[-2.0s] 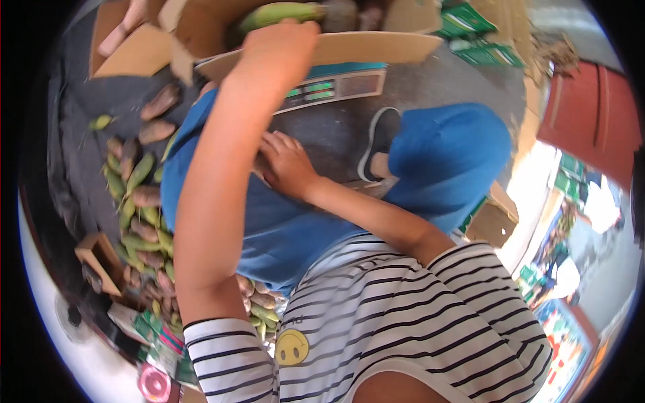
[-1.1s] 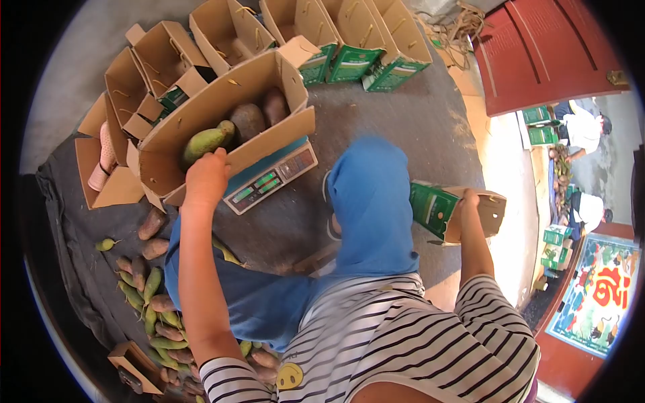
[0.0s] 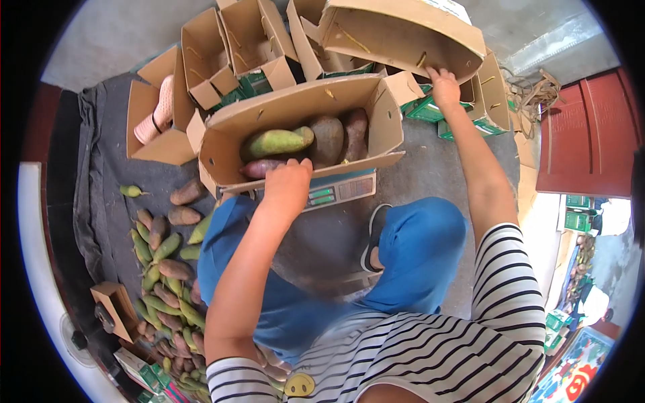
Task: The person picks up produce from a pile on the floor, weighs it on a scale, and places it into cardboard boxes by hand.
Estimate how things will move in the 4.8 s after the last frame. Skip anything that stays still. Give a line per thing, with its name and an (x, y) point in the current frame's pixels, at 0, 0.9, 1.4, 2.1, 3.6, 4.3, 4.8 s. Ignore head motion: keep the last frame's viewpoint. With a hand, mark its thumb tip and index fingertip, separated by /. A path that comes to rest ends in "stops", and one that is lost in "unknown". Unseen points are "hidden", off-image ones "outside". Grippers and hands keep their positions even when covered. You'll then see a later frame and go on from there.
green-printed cardboard box: (300, 133) (293, 163) (295, 163) (294, 162) (376, 164) (478, 284) (483, 301)
green-printed cardboard box with yellow handles: (401, 38) (442, 88) stops
left hand: (296, 179)/(300, 172) (293, 182)/(291, 165) (294, 179)/(288, 163) (293, 181)/(289, 165) (368, 201)/(366, 194) (474, 220)/(483, 207) (355, 170)/(350, 160)
right hand: (438, 85)/(430, 68) (321, 132)/(319, 124) (321, 133)/(322, 128) (322, 134)/(325, 130) (412, 140)/(415, 130) (486, 311)/(483, 315) (512, 307)/(521, 306)

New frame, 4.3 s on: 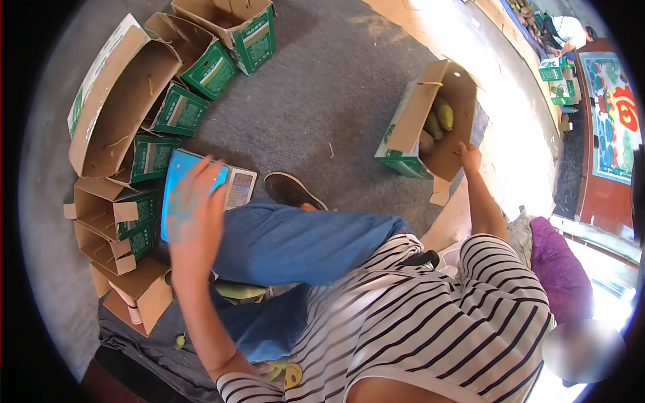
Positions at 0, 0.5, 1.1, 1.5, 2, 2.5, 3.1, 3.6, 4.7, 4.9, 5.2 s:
green-printed cardboard box: (431, 123) (447, 136) (358, 237) stops
green-printed cardboard box with yellow handles: (121, 99) (121, 99) (114, 107) (90, 138) (148, 245) (154, 238) (161, 242) (163, 245) (156, 232) stops
pinkish-brown root vegetable: hidden hidden hidden hidden (275, 347) (275, 347) (285, 334) (292, 326) (148, 247) (175, 263) (175, 263)
left hand: (214, 190)/(211, 167) (170, 238)/(167, 231) (195, 251)/(187, 249) (201, 254)/(194, 247) (226, 253)/(221, 240) (224, 258)/(216, 243) (208, 357)/(205, 359) (278, 326)/(294, 325) (156, 276)/(135, 269) (151, 306)/(136, 303) (241, 329)/(237, 329)
right hand: (460, 142)/(463, 146) (479, 116)/(488, 106) (94, 103)/(108, 100) (77, 151)/(88, 142) (170, 260)/(163, 257) (176, 242)/(170, 246) (171, 246)/(164, 250) (174, 251)/(168, 253) (174, 242)/(175, 245) stops

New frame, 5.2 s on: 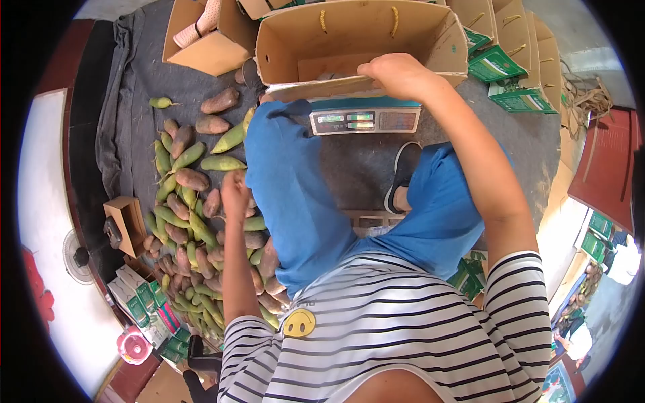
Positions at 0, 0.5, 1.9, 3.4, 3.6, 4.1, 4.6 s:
green-printed cardboard box with yellow handles: (360, 48) (359, 72) (353, 65) (367, 48) (363, 50) (352, 66) (340, 65)
large reddish-brown root vegetable: (269, 210) (269, 210) (265, 199) (301, 47) (307, 29) (317, 61) (317, 61)
left hand: (244, 178)/(241, 172) (268, 240)/(258, 235) (254, 201)/(246, 203) (298, 65)/(278, 46) (332, 40)/(315, 25) (252, 173)/(246, 171) (303, 192)/(287, 194)
right hand: (378, 79)/(368, 76) (375, 82)/(363, 67) (376, 83)/(367, 72) (380, 79)/(369, 76) (378, 83)/(369, 77) (371, 85)/(364, 76) (364, 85)/(360, 77)

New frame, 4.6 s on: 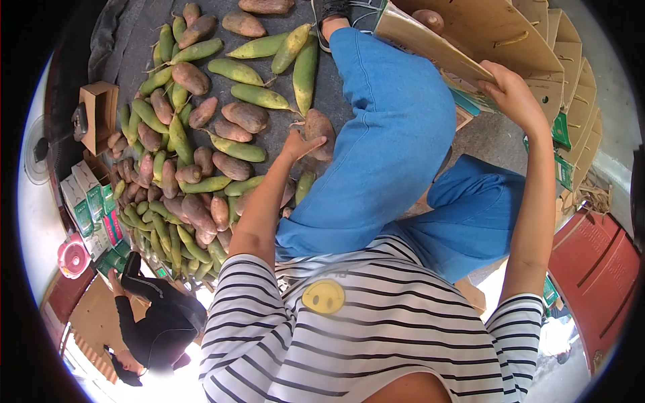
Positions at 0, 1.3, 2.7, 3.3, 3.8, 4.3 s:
green-printed cardboard box with yellow handles: (472, 48) (495, 48) (482, 66) (479, 61) (482, 42) (498, 50)
large brown root vegetable: (319, 134) outside hidden hidden (478, 66) (478, 66)
small reddish-brown root vegetable: hidden hidden (256, 202) (257, 195) (257, 191) (273, 71)
left hand: (324, 140)/(299, 133) outside (266, 190)/(258, 180) (259, 205)/(252, 187) (264, 202)/(253, 189) (299, 81)/(273, 66)

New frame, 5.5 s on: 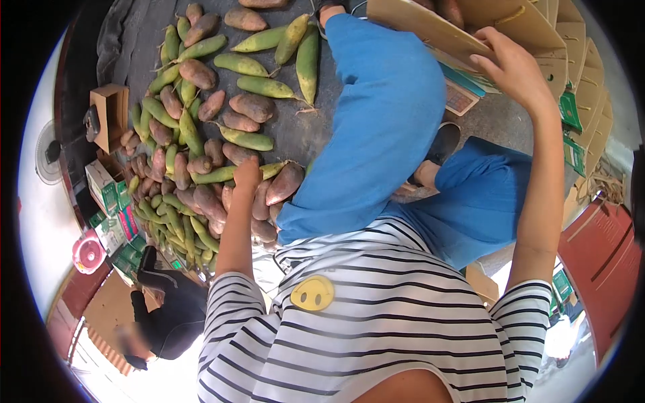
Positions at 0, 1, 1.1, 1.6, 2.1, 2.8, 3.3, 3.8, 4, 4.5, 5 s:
green-printed cardboard box with yellow handles: (472, 38) (468, 34) (468, 33) (471, 26) (477, 18) (474, 20) (473, 17) (473, 15) (472, 15) (488, 20) (487, 27)
plump purple-brown root vegetable: (284, 183) (291, 177) (292, 175) (291, 156) (278, 49) (455, 41) stops
yellow-green radish: (290, 39) (290, 39) (290, 39) (290, 39) (290, 39) (290, 39) (306, 33) (299, 38) (278, 66) (257, 55) (480, 20)
left hand: (259, 170)/(254, 162) (295, 180)/(289, 161) (297, 180)/(289, 158) (302, 160)/(280, 139) (308, 60)/(251, 33) (291, 32)/(278, 25) (308, 29)/(308, 5) (303, 40)/(303, 29) (283, 60)/(279, 48) (252, 66)/(241, 64) outside
right hand: (477, 56)/(483, 40) (477, 57)/(480, 44) (478, 57)/(484, 46) (479, 60)/(485, 49) (481, 62)/(490, 57) (480, 67)/(488, 61) (478, 65)/(488, 61) (480, 65)/(489, 62) (479, 65)/(487, 61) (490, 52)/(500, 53) (583, 32)/(561, 29)

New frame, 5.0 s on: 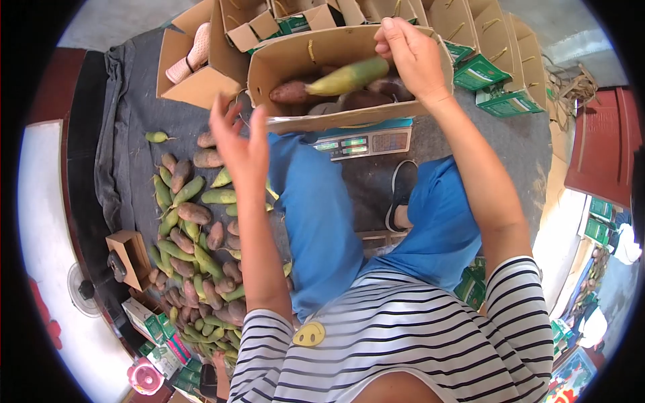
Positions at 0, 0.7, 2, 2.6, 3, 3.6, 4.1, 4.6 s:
green-printed cardboard box with yellow handles: (348, 79) (348, 79) (355, 81) (508, 155) (515, 236) (527, 250) stops
empty green-printed cardboard box: (516, 76) (516, 76) (516, 76) (516, 76) (516, 76) (516, 76) (522, 78) (514, 156)
left hand: (258, 109)/(221, 95) (323, 61)/(303, 38) (352, 123)/(350, 115) (482, 166)/(478, 164) (497, 174)/(510, 161) (412, 134)/(412, 118) (390, 142)/(391, 124) (385, 145)/(383, 127)
right hand: (388, 22)/(381, 38) (370, 52)/(378, 60) (362, 55)/(364, 44) (518, 161)/(521, 160) (518, 263)/(515, 269) (544, 220)/(543, 216) (515, 93)/(528, 85) (511, 212)/(517, 215)

